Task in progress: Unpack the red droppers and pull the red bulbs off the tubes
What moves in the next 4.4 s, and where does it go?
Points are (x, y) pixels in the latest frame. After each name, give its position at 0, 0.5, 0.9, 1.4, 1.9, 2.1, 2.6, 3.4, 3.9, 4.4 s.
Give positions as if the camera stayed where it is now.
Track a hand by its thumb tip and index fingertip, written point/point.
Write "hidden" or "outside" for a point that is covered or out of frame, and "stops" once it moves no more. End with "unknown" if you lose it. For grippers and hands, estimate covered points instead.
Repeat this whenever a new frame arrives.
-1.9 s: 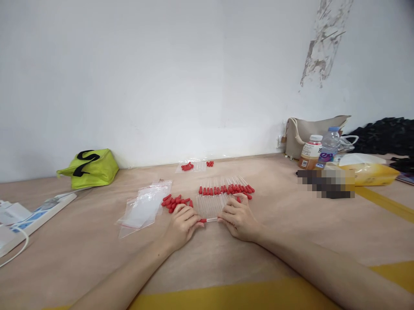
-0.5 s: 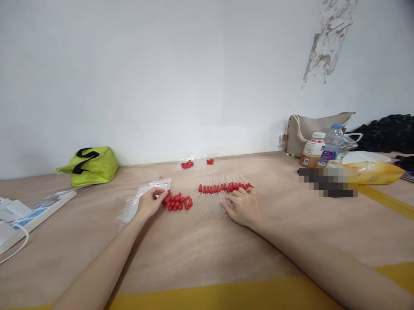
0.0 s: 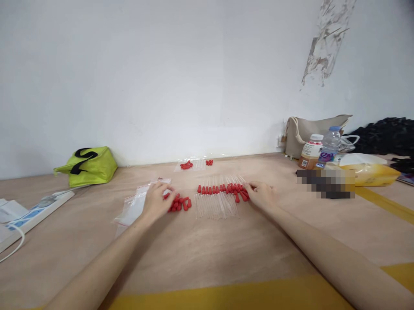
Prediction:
red rubber bulb: hidden hidden (213, 185) (203, 215) (205, 224) (205, 225) (162, 190) hidden hidden hidden
clear dropper tube: hidden hidden hidden (215, 214) (216, 223) (216, 222) (231, 194) hidden hidden hidden
left hand: (175, 191)/(173, 192) (235, 193)/(226, 189) (215, 189)/(213, 190) (199, 218)/(203, 213) (206, 225)/(205, 226) (199, 223)/(199, 226) (163, 192)/(163, 186) (220, 197)/(218, 188) (233, 185)/(226, 188) (230, 182)/(224, 189)
right hand: (246, 183)/(246, 193) (248, 185)/(247, 190) (243, 186)/(241, 188) (219, 216)/(215, 214) (221, 221)/(220, 223) (226, 216)/(224, 219) (235, 195)/(231, 195) (227, 201)/(224, 194) (257, 187)/(259, 191) (254, 197)/(256, 200)

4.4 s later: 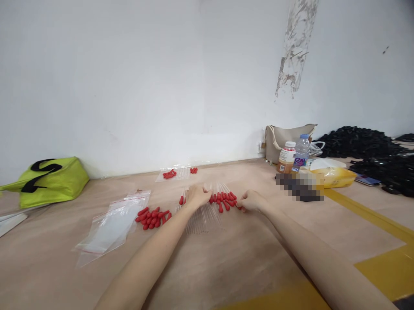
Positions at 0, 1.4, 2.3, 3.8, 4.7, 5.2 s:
red rubber bulb: hidden (186, 228) (188, 235) (150, 206) (145, 210) hidden
clear dropper tube: hidden (200, 222) (199, 232) (220, 208) hidden hidden
left hand: (213, 191)/(208, 199) (182, 230)/(181, 230) (185, 234)/(187, 239) (148, 208)/(144, 209) (142, 206)/(137, 212) unknown
right hand: (237, 205)/(239, 208) (204, 224)/(200, 218) (205, 231)/(205, 232) (220, 200)/(221, 203) (232, 193)/(230, 196) (231, 194)/(229, 197)

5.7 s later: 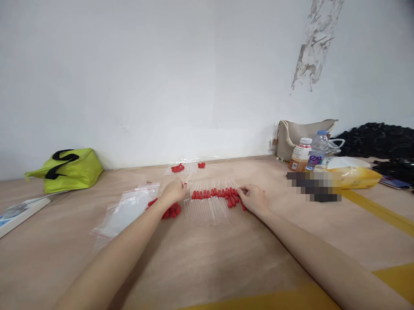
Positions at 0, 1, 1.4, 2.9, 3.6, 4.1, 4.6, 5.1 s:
red rubber bulb: (185, 185) (200, 224) (187, 218) (153, 202) hidden hidden hidden hidden
clear dropper tube: hidden (209, 223) (225, 210) hidden hidden hidden hidden hidden
red rubber bulb: hidden hidden hidden hidden (242, 194) (244, 189) (229, 188) (211, 222)
clear dropper tube: hidden hidden hidden hidden hidden (238, 182) (220, 186) (203, 224)
left hand: (186, 185)/(183, 190) (198, 223)/(199, 224) (185, 218)/(189, 218) (154, 193)/(152, 198) (192, 209)/(192, 211) (183, 213)/(183, 214) (186, 214)/(185, 210) (201, 225)/(202, 225)
right hand: (239, 189)/(238, 192) (215, 224)/(213, 223) (224, 208)/(221, 210) (238, 188)/(238, 190) (241, 190)/(241, 193) (241, 188)/(247, 190) (232, 191)/(228, 191) (216, 222)/(211, 221)

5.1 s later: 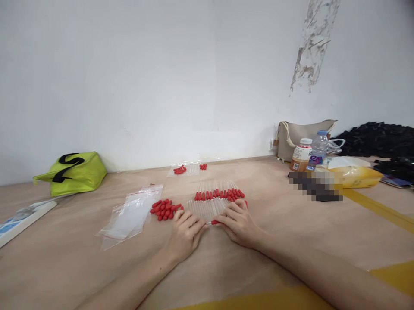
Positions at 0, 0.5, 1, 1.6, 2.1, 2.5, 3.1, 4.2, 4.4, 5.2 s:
red rubber bulb: (215, 222) (216, 227) (221, 223) (250, 196) (246, 201) (242, 201) hidden hidden hidden hidden
clear dropper tube: (208, 224) (208, 228) (210, 225) (203, 208) (212, 214) hidden hidden hidden hidden hidden
red rubber bulb: hidden hidden hidden hidden hidden hidden (240, 193) (212, 223) (211, 228) (250, 186)
clear dropper tube: hidden hidden hidden hidden hidden hidden hidden (203, 224) (202, 229) (186, 208)
left hand: (205, 225)/(207, 225) (203, 229)/(205, 231) (197, 227)/(204, 225) (201, 209)/(204, 213) (214, 221)/(216, 218) (212, 223)/(213, 215) (198, 220)/(201, 216) (197, 225)/(201, 223) (196, 229)/(200, 229) (183, 213)/(190, 203)
right hand: (220, 222)/(215, 221) (222, 224)/(219, 227) (229, 216)/(224, 219) (250, 198)/(254, 197) (246, 206)/(249, 199) (243, 198)/(246, 199) (240, 193)/(247, 196) (212, 225)/(210, 221) (213, 228)/(213, 228) (250, 189)/(247, 187)

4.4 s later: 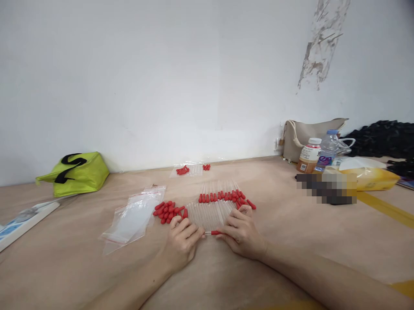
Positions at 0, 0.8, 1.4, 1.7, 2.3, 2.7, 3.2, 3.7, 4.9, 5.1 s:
red rubber bulb: (216, 232) (256, 187) (250, 199) (252, 199) hidden hidden hidden hidden hidden hidden
clear dropper tube: (208, 233) (190, 210) (194, 216) hidden hidden hidden hidden hidden hidden hidden
red rubber bulb: hidden hidden hidden hidden (243, 194) (244, 194) (224, 224) (216, 235) (250, 193) (251, 195)
clear dropper tube: hidden hidden hidden hidden hidden hidden (207, 225) (206, 236) (212, 211) (218, 217)
left hand: (201, 233)/(205, 233) (187, 216)/(194, 206) (201, 225)/(200, 218) (199, 224)/(198, 215) (191, 223)/(194, 223) (190, 224)/(193, 224) (194, 227)/(193, 215) (202, 238)/(204, 237) (214, 217)/(217, 220) (225, 226)/(224, 221)
right hand: (219, 233)/(219, 232) (256, 191)/(253, 188) (248, 198)/(253, 202) (250, 196)/(254, 201) (245, 193)/(249, 197) (237, 186)/(242, 188) (224, 225)/(221, 222) (219, 234)/(217, 234) (251, 193)/(255, 195) (251, 194)/(255, 196)

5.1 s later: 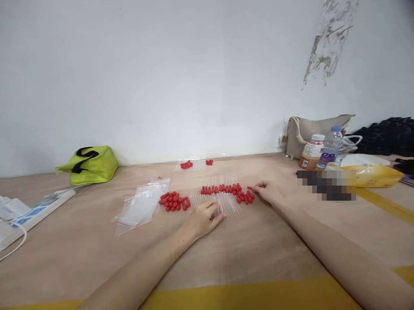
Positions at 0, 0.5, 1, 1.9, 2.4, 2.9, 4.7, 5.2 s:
red rubber bulb: (202, 190) (202, 190) (202, 190) (199, 215) (199, 224) (150, 186) hidden hidden
clear dropper tube: hidden hidden (203, 181) (210, 215) (211, 223) (235, 190) hidden hidden
clear dropper with red bulb: hidden hidden hidden (203, 187) (203, 187) (203, 187) (209, 186) (204, 214)
left hand: (224, 215)/(223, 211) (199, 188)/(196, 192) (203, 178)/(200, 180) (196, 219)/(200, 211) (192, 223)/(196, 225) (148, 191)/(148, 184) (207, 183)/(203, 187) (195, 216)/(195, 217)
right hand: (251, 187)/(254, 189) (255, 184)/(255, 189) (255, 181)/(254, 183) (216, 215)/(213, 214) (221, 220)/(219, 222) (239, 191)/(235, 191) (246, 185)/(245, 190) (218, 216)/(214, 207)

